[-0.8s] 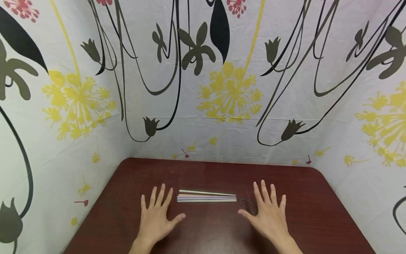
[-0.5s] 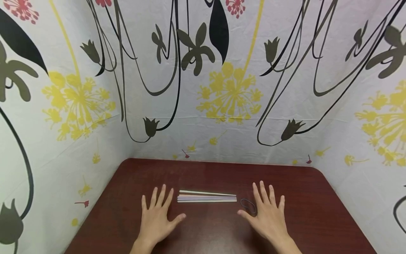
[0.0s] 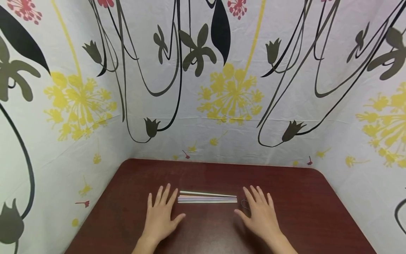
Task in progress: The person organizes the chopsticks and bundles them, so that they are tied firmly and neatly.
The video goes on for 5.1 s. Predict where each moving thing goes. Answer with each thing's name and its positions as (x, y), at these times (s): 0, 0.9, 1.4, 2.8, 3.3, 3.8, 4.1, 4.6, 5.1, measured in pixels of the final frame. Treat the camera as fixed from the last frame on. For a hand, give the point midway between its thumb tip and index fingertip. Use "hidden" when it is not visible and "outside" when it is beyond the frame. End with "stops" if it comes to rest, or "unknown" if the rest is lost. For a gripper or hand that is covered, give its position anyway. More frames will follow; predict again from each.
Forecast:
bunch of pastel chopsticks: (207, 198) (207, 198) (207, 198) (206, 198) (206, 200) (207, 201) (206, 202) (207, 204) (207, 207)
left hand: (184, 202) (192, 199) (194, 198) (192, 200) (193, 202) (193, 202) (192, 204) (192, 206) (193, 208)
right hand: (243, 199) (224, 198) (221, 198) (221, 199) (221, 199) (221, 201) (222, 202) stops

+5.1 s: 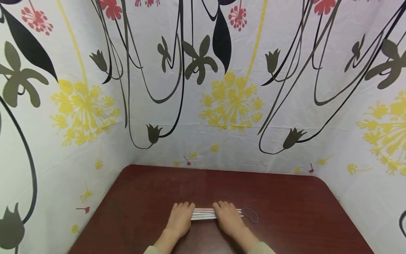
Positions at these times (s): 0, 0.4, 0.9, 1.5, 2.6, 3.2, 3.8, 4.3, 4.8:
bunch of pastel chopsticks: (207, 214) (207, 213) (204, 215) (206, 213) (200, 206) (202, 207) (199, 205) (199, 206) (198, 209)
left hand: (193, 215) (193, 214) (191, 218) (195, 212) (189, 206) (193, 204) (190, 203) (187, 203) (188, 206)
right hand: (221, 212) (221, 213) (222, 218) (223, 213) (229, 192) (237, 184) (232, 187) (237, 184) (231, 187)

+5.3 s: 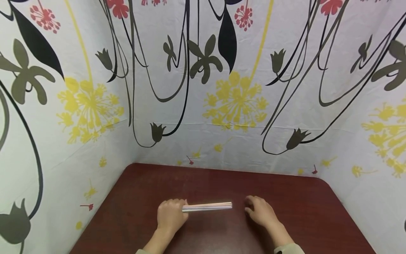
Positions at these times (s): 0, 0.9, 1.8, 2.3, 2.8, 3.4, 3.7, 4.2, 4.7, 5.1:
bunch of pastel chopsticks: (198, 207) (199, 208) (198, 201) (203, 203) (201, 199) (205, 201) (203, 203) (205, 207) (196, 202) (200, 204)
thin blue rubber band: (253, 212) (250, 207) (225, 202) (227, 207) (221, 210) (226, 207) (228, 210) (231, 213) (226, 206) (225, 207)
left hand: (186, 206) (187, 208) (186, 202) (189, 201) (188, 201) (190, 201) (188, 200) (190, 200) (182, 198) (185, 201)
right hand: (249, 204) (253, 203) (232, 211) (225, 218) (221, 220) (230, 210) (240, 212) (230, 212) (233, 212) (217, 220)

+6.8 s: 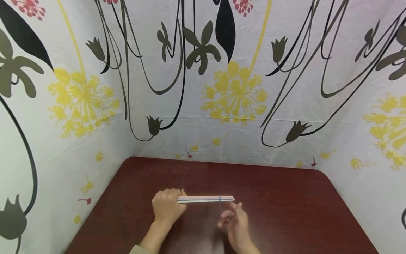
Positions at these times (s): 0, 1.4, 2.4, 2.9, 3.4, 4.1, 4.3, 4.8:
bunch of pastel chopsticks: (197, 200) (198, 202) (202, 208) (202, 207) (208, 206) (212, 202) stops
thin blue rubber band: (221, 204) (223, 204) (219, 209) (217, 207) (220, 207) (217, 203) (216, 201) (211, 203)
left hand: (182, 197) (183, 198) (186, 203) (186, 201) (191, 200) (195, 195) stops
right hand: (237, 204) (228, 204) (227, 207) (228, 207) (219, 209) (213, 204) (218, 204) (211, 204)

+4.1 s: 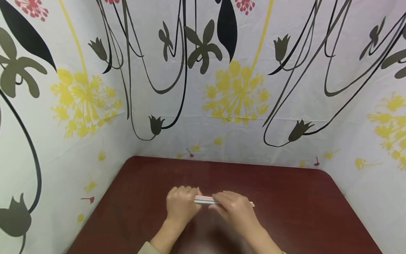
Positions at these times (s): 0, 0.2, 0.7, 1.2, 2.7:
right hand: (214, 203) (219, 203) (213, 204) (217, 201) (228, 196)

